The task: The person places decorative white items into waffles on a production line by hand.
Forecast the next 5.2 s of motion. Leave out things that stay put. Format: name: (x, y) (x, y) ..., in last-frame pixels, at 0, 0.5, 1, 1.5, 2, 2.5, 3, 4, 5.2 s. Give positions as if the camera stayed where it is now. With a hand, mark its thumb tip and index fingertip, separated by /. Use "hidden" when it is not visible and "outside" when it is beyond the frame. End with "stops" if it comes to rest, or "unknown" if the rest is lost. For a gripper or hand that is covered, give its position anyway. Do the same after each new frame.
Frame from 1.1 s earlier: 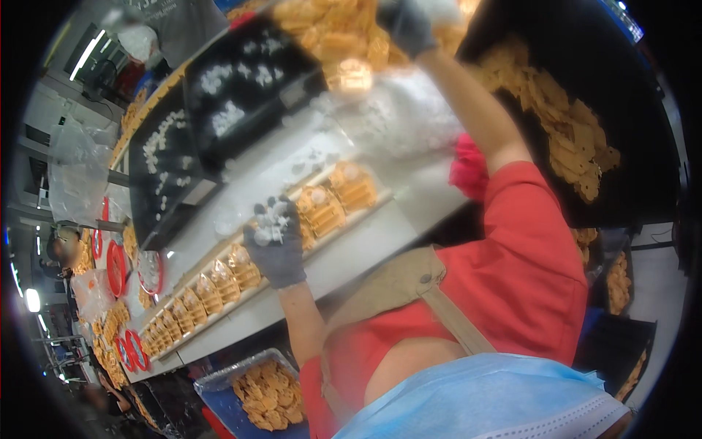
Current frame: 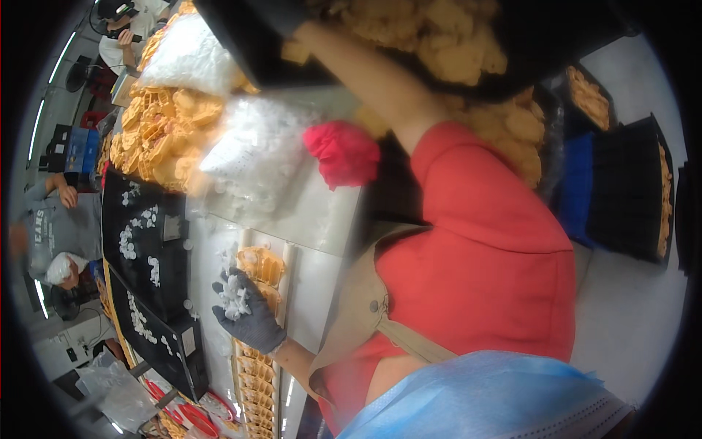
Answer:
handful of small white plastic pieces: (233, 296) (243, 310) (252, 314) (257, 319) (265, 314) (288, 313) (282, 317) (266, 327) (258, 351)
large black bin of orange pieces: (422, 38) (443, 91) (487, 135) (512, 167) (499, 159) (298, 219) stops
left hand: (214, 307)/(213, 282) (226, 319)/(223, 296) (236, 327)/(232, 303) (242, 332)/(236, 307) (252, 327)/(245, 303) (272, 324)/(267, 298) (262, 332)/(258, 303) (246, 336)/(248, 309) (243, 358)/(241, 337)
right hand: outside outside outside (310, 3)/outside (355, 73)/(353, 51) (443, 46)/(450, 34) (412, 73)/(410, 58) (270, 309)/(262, 304) (229, 301)/(221, 292)

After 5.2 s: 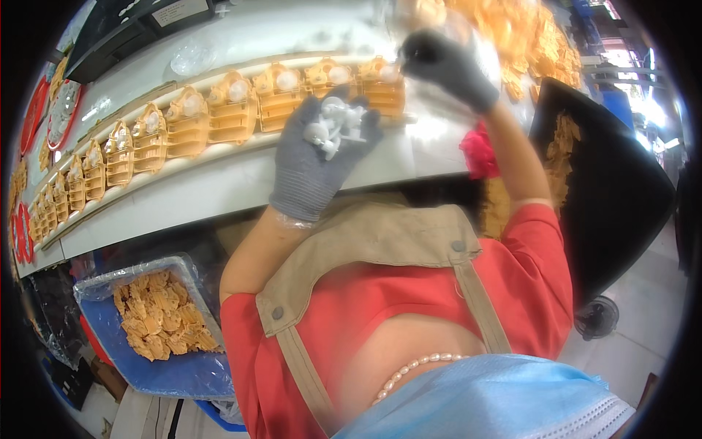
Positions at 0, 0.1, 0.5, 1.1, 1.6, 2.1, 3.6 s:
handful of small white plastic pieces: (333, 125) (308, 127) (259, 132) (260, 134) (310, 130) (336, 105) (270, 125)
left hand: (311, 98)/(345, 89) (281, 101)/(317, 91) (233, 109)/(269, 97) (233, 112)/(268, 98) (279, 102)/(318, 95) (306, 79)/(344, 68) (242, 100)/(284, 89)
right hand: (405, 69)/(408, 57) (387, 62)/(390, 53) (351, 61)/(357, 54) (354, 61)/(361, 58) (399, 58)/(398, 61) (478, 1)/(451, 11) (301, 93)/(288, 77)

